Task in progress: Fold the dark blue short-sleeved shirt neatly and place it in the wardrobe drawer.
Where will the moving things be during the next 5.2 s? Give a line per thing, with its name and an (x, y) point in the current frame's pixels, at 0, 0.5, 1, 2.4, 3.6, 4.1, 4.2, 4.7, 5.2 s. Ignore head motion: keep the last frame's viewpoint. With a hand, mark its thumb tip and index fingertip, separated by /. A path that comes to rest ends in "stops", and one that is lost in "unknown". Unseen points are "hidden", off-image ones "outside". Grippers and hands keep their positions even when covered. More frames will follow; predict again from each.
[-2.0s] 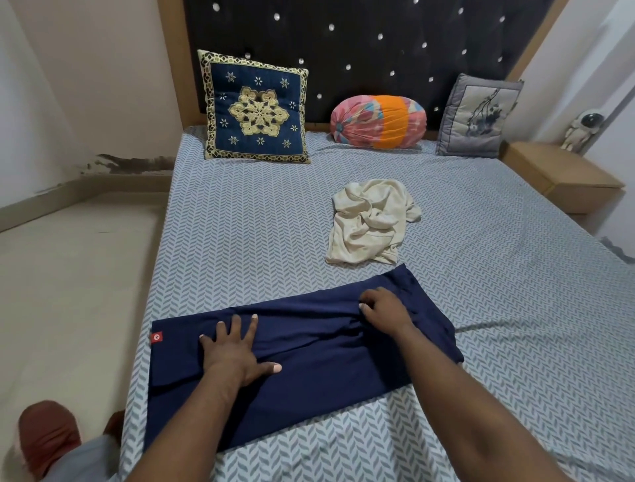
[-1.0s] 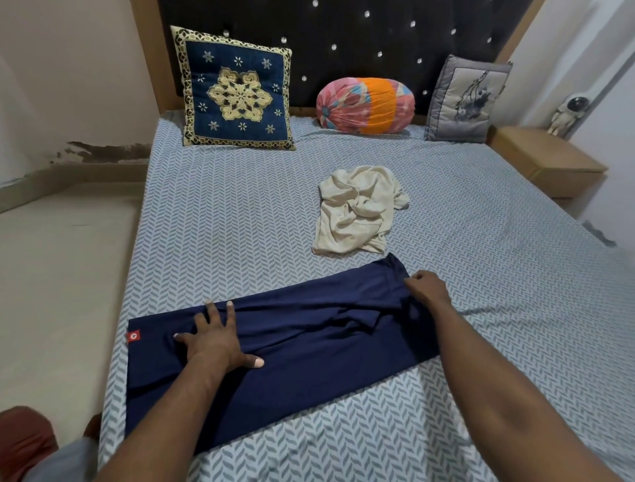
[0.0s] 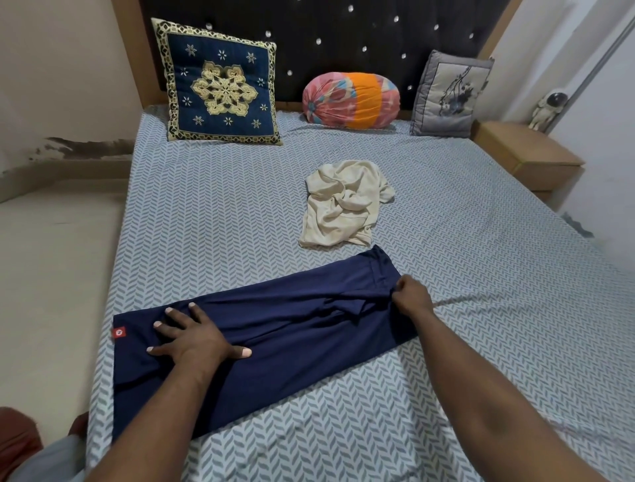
dark blue short-sleeved shirt: (276, 337) (284, 336) (289, 336) (309, 327) (305, 331) (303, 331) (301, 332) (234, 353) (258, 362)
left hand: (253, 350)/(188, 303) (204, 367)/(172, 330) (137, 430)/(93, 424) (201, 419)/(209, 386) (195, 405)/(162, 385) (197, 396)/(191, 400) (186, 400)/(183, 397) (8, 450)/(11, 433) (217, 420)/(218, 369)
right hand: (398, 298)/(397, 291) (318, 305)/(311, 285) (149, 351)/(155, 331) (175, 310)/(189, 309) (186, 326)/(200, 315) (160, 354)/(181, 320) (163, 350)/(176, 338) (41, 341)/(37, 343) (238, 333)/(236, 288)

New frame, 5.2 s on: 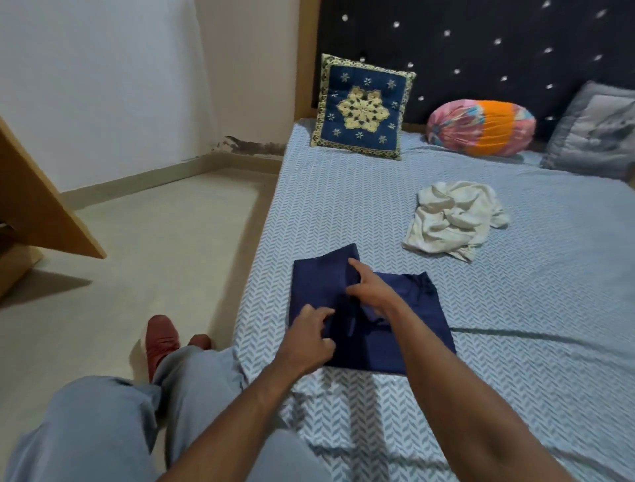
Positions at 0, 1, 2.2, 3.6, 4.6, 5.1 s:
dark blue short-sleeved shirt: (359, 318) (389, 319) (334, 329) (326, 313) (357, 367) (351, 362)
left hand: (328, 343)/(330, 312) (350, 339)/(344, 315) (265, 326)/(275, 308) (346, 374)/(347, 360) (314, 315)/(320, 309) (318, 375)/(299, 364)
right hand: (347, 293)/(350, 261) (438, 338)/(449, 302) (388, 367)/(400, 370) (390, 296)/(387, 289) (412, 318)/(422, 312) (390, 385)/(410, 389)

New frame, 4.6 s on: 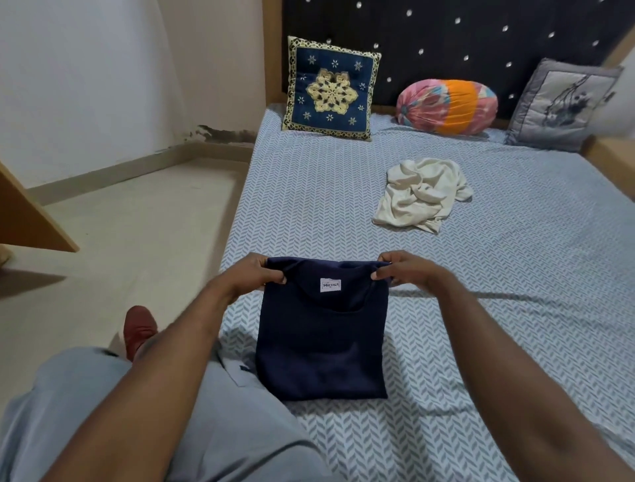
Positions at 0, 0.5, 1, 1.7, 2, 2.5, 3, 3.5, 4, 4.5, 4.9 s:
dark blue short-sleeved shirt: (323, 328) (321, 326) (319, 329) (319, 326) (319, 325) (320, 325) (322, 324) (320, 324) (296, 295) (202, 246) (50, 129)
left hand: (281, 282)/(288, 278) (289, 340)/(272, 333) (270, 317)/(258, 316) (277, 270)/(274, 271) (273, 273)/(269, 286) (280, 348)/(271, 347) (288, 319)/(286, 284) (290, 327)/(280, 281) (265, 299)/(265, 251) (174, 250)/(179, 202) outside/(9, 59)
right hand: (374, 280)/(383, 274) (357, 344)/(378, 348) (367, 315)/(380, 324) (361, 279)/(367, 280) (369, 280)/(375, 295) (356, 348)/(366, 349) (360, 317)/(356, 296) (356, 329)/(358, 288) (337, 298)/(330, 255) (247, 248)/(249, 210) (135, 143)/(150, 93)

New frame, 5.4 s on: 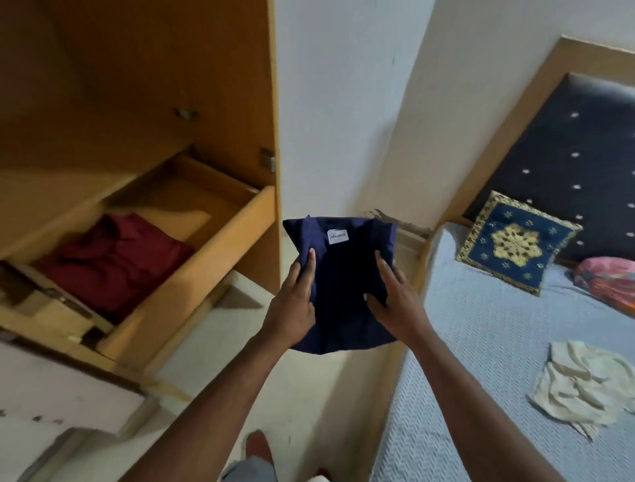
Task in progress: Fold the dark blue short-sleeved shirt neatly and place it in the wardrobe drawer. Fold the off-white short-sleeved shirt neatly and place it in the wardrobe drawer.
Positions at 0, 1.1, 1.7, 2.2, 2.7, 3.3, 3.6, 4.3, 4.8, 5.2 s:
dark blue short-sleeved shirt: (341, 284) (190, 187) (196, 212) (196, 217) (193, 212) (193, 212) hidden hidden hidden hidden
off-white short-sleeved shirt: (585, 386) (585, 386) (585, 386) (585, 386) (585, 386) (585, 386) (585, 386) (585, 386) (584, 386) (534, 399)
left hand: (310, 300)/(311, 247) (185, 214)/(147, 186) (185, 226)/(155, 213) (183, 235)/(179, 232) (226, 211)/(224, 205) (312, 318)/(311, 316) (345, 344)/(343, 346) (459, 413)/(455, 383) (457, 427)/(455, 387) (463, 407)/(459, 378)
right hand: (368, 295)/(379, 250) (214, 175)/(188, 149) (201, 187)/(192, 173) (228, 216)/(230, 213) (235, 180)/(236, 185) (332, 308)/(331, 310) (364, 344)/(362, 343) (491, 401)/(493, 389) (533, 415)/(530, 404) (474, 399)/(466, 394)

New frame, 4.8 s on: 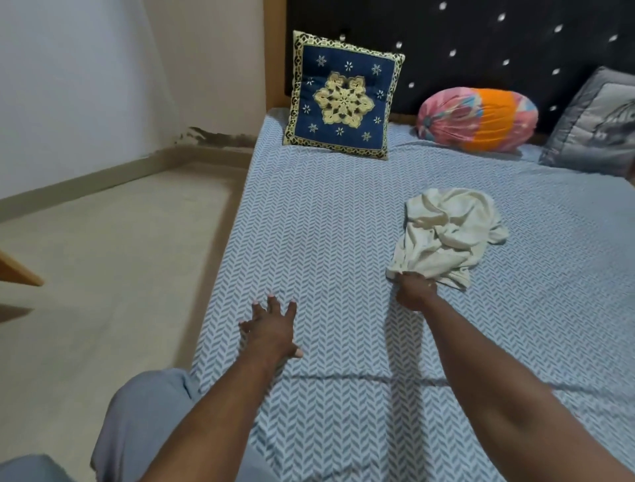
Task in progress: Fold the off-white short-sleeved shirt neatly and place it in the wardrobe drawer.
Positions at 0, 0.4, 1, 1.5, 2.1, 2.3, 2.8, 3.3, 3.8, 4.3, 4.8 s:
off-white short-sleeved shirt: (449, 235) (389, 266) (347, 311) (348, 304) (298, 198) (318, 240) (303, 288) (350, 289) (348, 284) (320, 327) (306, 336)
left hand: (302, 351)/(291, 298) (280, 320)/(272, 278) (270, 337)/(254, 342) (256, 366)/(255, 377) (160, 199)/(190, 206) (267, 294)/(261, 295) (233, 268)/(215, 232) (294, 309)/(292, 277) (295, 354)/(295, 312) (264, 357)/(269, 352) (226, 333)/(228, 338)
right hand: (397, 290)/(393, 278) (284, 297)/(272, 296) (240, 324)/(233, 298) (363, 295)/(373, 312) (360, 118)/(373, 80) (401, 203)/(400, 218) (320, 394)/(304, 356) (410, 337)/(427, 341) (358, 347)/(358, 338) (281, 433)/(268, 436) (383, 377)/(386, 373)

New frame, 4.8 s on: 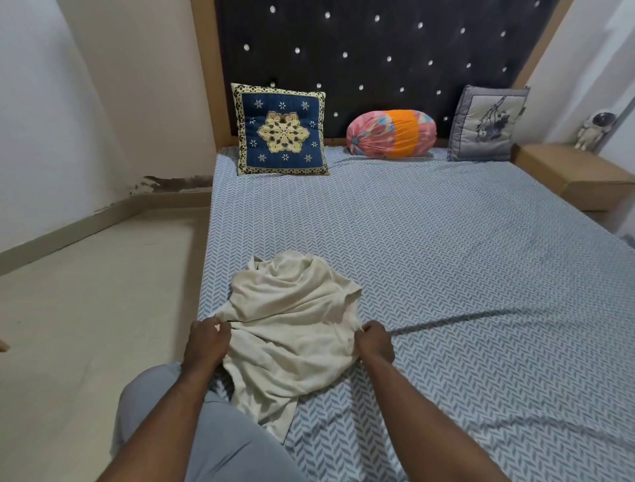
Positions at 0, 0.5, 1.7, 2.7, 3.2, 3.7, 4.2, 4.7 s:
off-white short-sleeved shirt: (291, 328) (284, 328) (275, 332) (278, 325) (274, 313) (269, 241) (290, 234) (341, 283)
left hand: (221, 326)/(223, 333) (215, 342)/(209, 334) (253, 289)/(265, 297) (273, 309)/(274, 313) (287, 353)/(282, 344) (164, 195)/(178, 194) (239, 107)/(262, 109) (266, 316)/(246, 280)
right hand: (360, 333)/(362, 331) (341, 338)/(347, 333) (335, 335)/(337, 339) (342, 263)/(335, 259) (362, 254)/(353, 247) (364, 231)/(350, 238) (362, 228)/(355, 226) (357, 305)/(368, 296)

